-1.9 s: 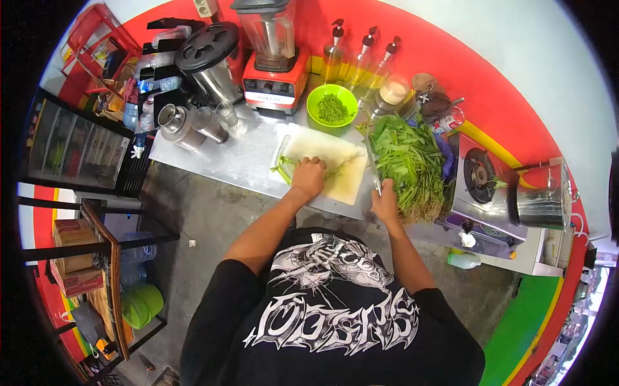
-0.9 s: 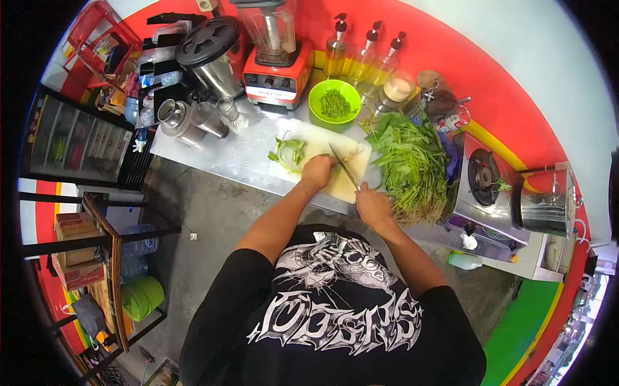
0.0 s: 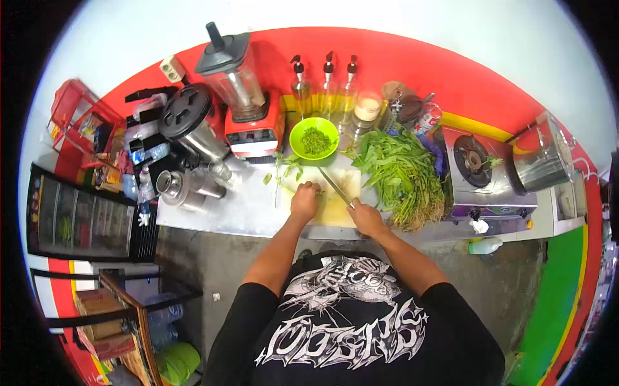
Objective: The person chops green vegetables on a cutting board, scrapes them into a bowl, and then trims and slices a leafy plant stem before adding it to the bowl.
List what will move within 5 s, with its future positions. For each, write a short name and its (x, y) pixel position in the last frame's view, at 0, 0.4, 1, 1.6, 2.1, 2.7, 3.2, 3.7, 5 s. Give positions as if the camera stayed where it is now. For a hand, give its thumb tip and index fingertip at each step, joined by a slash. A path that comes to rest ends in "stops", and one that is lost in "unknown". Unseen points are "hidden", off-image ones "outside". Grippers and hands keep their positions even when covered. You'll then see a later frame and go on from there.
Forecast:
large kitchen knife: (338, 190) (357, 184) (361, 192) (379, 158) (388, 153) (350, 165) (362, 188) (372, 170) (243, 166)
leafy green plant stem: (292, 188) (296, 192) (294, 181) (294, 181) (294, 181) (283, 186) (284, 188) (280, 182) (253, 146)
left hand: (313, 194)/(319, 188) (339, 192)/(342, 181) (337, 192)/(342, 186) (357, 160)/(355, 143) (351, 158)/(354, 144) (277, 179)/(276, 180) (287, 186)/(283, 189) (285, 189)/(279, 190) (255, 167)/(247, 156)
right hand: (349, 208)/(356, 203) (358, 202)/(365, 205) (358, 204)/(365, 205) (377, 177)/(379, 185) (385, 174)/(386, 181) (348, 183)/(352, 189) (360, 212)/(361, 221) (370, 197)/(371, 201) (271, 177)/(266, 157)

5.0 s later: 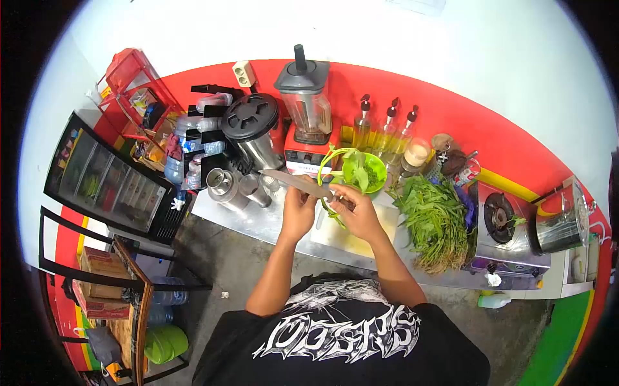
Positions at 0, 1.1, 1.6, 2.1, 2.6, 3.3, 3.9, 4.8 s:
large kitchen knife: (308, 187) (343, 179) (343, 221) (352, 223) (354, 215) (314, 189) (308, 184) (307, 186)
leafy green plant stem: (322, 172) (302, 185) (283, 202) (289, 210) (299, 200) (319, 195) (322, 195) (316, 202)
left hand: (317, 190)/(313, 179) (302, 192)/(301, 183) (286, 207)/(286, 201) (292, 214)/(290, 209) (303, 206)/(301, 202) (320, 209)/(319, 200) (313, 207)/(314, 199) (314, 210)/(312, 204)
right hand: (331, 203)/(330, 184) (356, 196)/(354, 184) (350, 220)/(348, 226) (359, 223)/(350, 234) (364, 216)/(353, 228) (337, 211)/(334, 180) (336, 201)/(341, 162) (334, 209)/(331, 189)

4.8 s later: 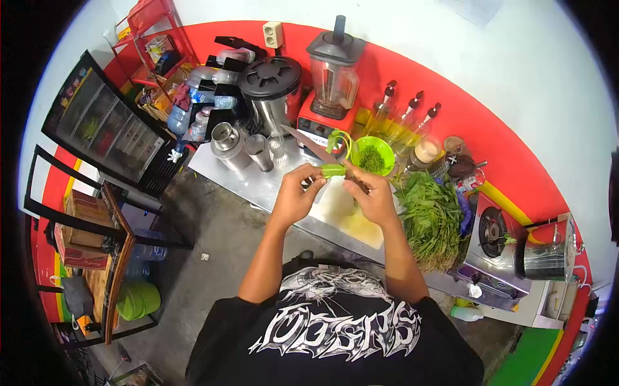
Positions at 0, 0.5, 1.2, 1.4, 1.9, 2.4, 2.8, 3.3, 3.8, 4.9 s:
large kitchen knife: (322, 153) (367, 157) (359, 204) (369, 199) (391, 164) (370, 160) (353, 154) (349, 153) (333, 165) (356, 198)
leafy green plant stem: (329, 171) (321, 171) (311, 172) (321, 172) (368, 179) (359, 180) (350, 178) (342, 189) (345, 183) (312, 177)
left hand: (324, 180)/(323, 174) (314, 180)/(316, 173) (308, 177)/(310, 171) (314, 170)/(318, 175) (360, 185)/(369, 176) (356, 177)/(361, 179) (348, 173)/(353, 175) (344, 178)/(349, 180) (340, 180)/(344, 184) (314, 182)/(317, 177)
right hand: (346, 182)/(346, 162) (374, 179)/(372, 176) (365, 204)/(363, 214) (378, 203)/(370, 211) (401, 183)/(390, 176) (376, 179)/(375, 161) (360, 180)/(360, 158) (358, 181)/(360, 165) (348, 191)/(350, 172) (360, 197)/(355, 205)

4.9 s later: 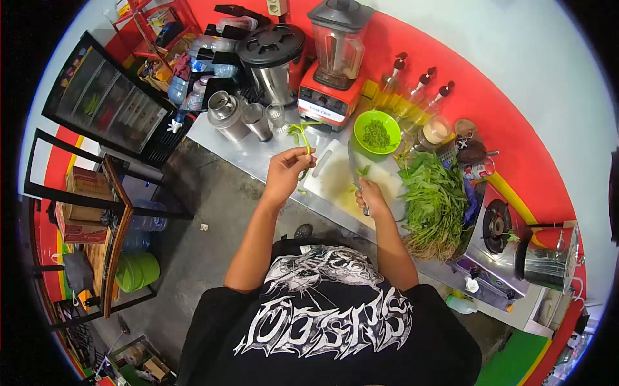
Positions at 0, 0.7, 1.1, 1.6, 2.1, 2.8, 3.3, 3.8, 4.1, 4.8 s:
large kitchen knife: (356, 175) (364, 158) (342, 146) (333, 145) (312, 141) (307, 140) (329, 133) (366, 173) (355, 177) (363, 165)
leafy green plant stem: (308, 149) (310, 144) (320, 143) (326, 151) (325, 146) (317, 162) (324, 162) (310, 159) (298, 151) (331, 152)
left hand: (309, 154)/(313, 149) (309, 145)/(315, 147) (317, 150)/(321, 151) (319, 156)/(323, 157) (318, 149)/(322, 157) (313, 145)/(320, 153) (325, 146)/(332, 155) (308, 146)/(315, 153) (298, 152)/(305, 156) (327, 152)/(333, 157)
right hand: (360, 174)/(355, 181) (375, 167)/(363, 174) (359, 170)/(350, 151) (350, 160)/(338, 146) (332, 163)/(328, 138) (326, 161)/(325, 148) (342, 153)/(347, 140) (371, 171)/(368, 167) (360, 176)/(354, 178) (376, 180)/(367, 173)

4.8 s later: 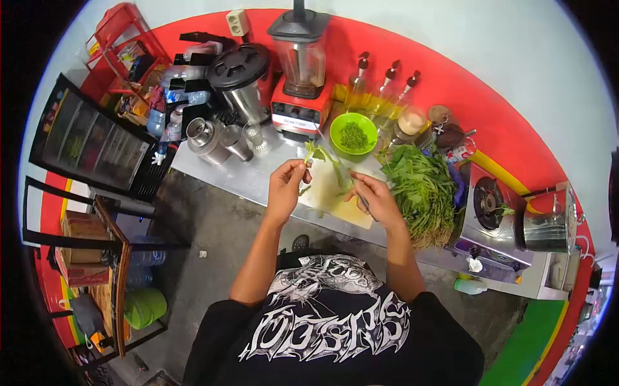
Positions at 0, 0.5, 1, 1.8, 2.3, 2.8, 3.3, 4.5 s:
large kitchen knife: (341, 168) (343, 159) (328, 153) (336, 159) (335, 178) (371, 196) (374, 202) (350, 193)
leafy green plant stem: (309, 160) (334, 170) (326, 171) (313, 169) (301, 202) (301, 198) (298, 182) (308, 184)
left hand: (304, 162)/(311, 165) (329, 169)/(335, 172) (322, 166)/(328, 172) (311, 167)/(313, 169) (317, 207)/(321, 199) (322, 205)/(324, 202) (322, 181)/(327, 169) (308, 160)/(315, 167)
right hand: (356, 180)/(347, 175) (351, 176)/(343, 161) (341, 168)/(331, 159) (348, 170)/(348, 172) (342, 180)/(342, 192) (372, 200)/(370, 204) (369, 212)/(376, 204) (340, 208)/(350, 201)

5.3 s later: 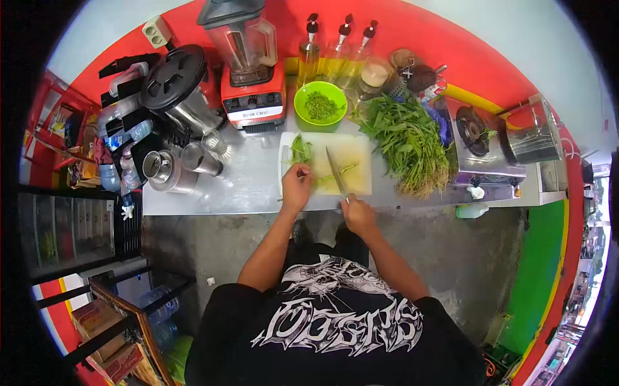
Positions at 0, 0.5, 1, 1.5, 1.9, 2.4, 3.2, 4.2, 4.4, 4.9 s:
large kitchen knife: (339, 179) (332, 176) (330, 174) (331, 164) (331, 165) (328, 165) (331, 164) (319, 141) (305, 149) (290, 166)
leafy green plant stem: (327, 177) (323, 179) (320, 185) (326, 171) (328, 173) (329, 173) (324, 165) (299, 151) (285, 158) (268, 162)
left hand: (310, 172)/(308, 165) (301, 188)/(302, 184) (298, 191)/(301, 187) (299, 192)/(306, 178) (292, 200)/(304, 180) (291, 198)/(306, 180) (296, 169)/(307, 161) (304, 159)/(304, 149) (291, 164)/(294, 155) (272, 169)/(276, 163)
right hand: (343, 198)/(350, 200) (338, 197)/(346, 198) (333, 196)/(340, 197) (333, 180)/(339, 182) (331, 185)/(338, 186) (329, 185)/(336, 186) (332, 181)/(338, 181) (310, 163)/(312, 170) (299, 167)/(301, 174) (311, 195)/(304, 190)

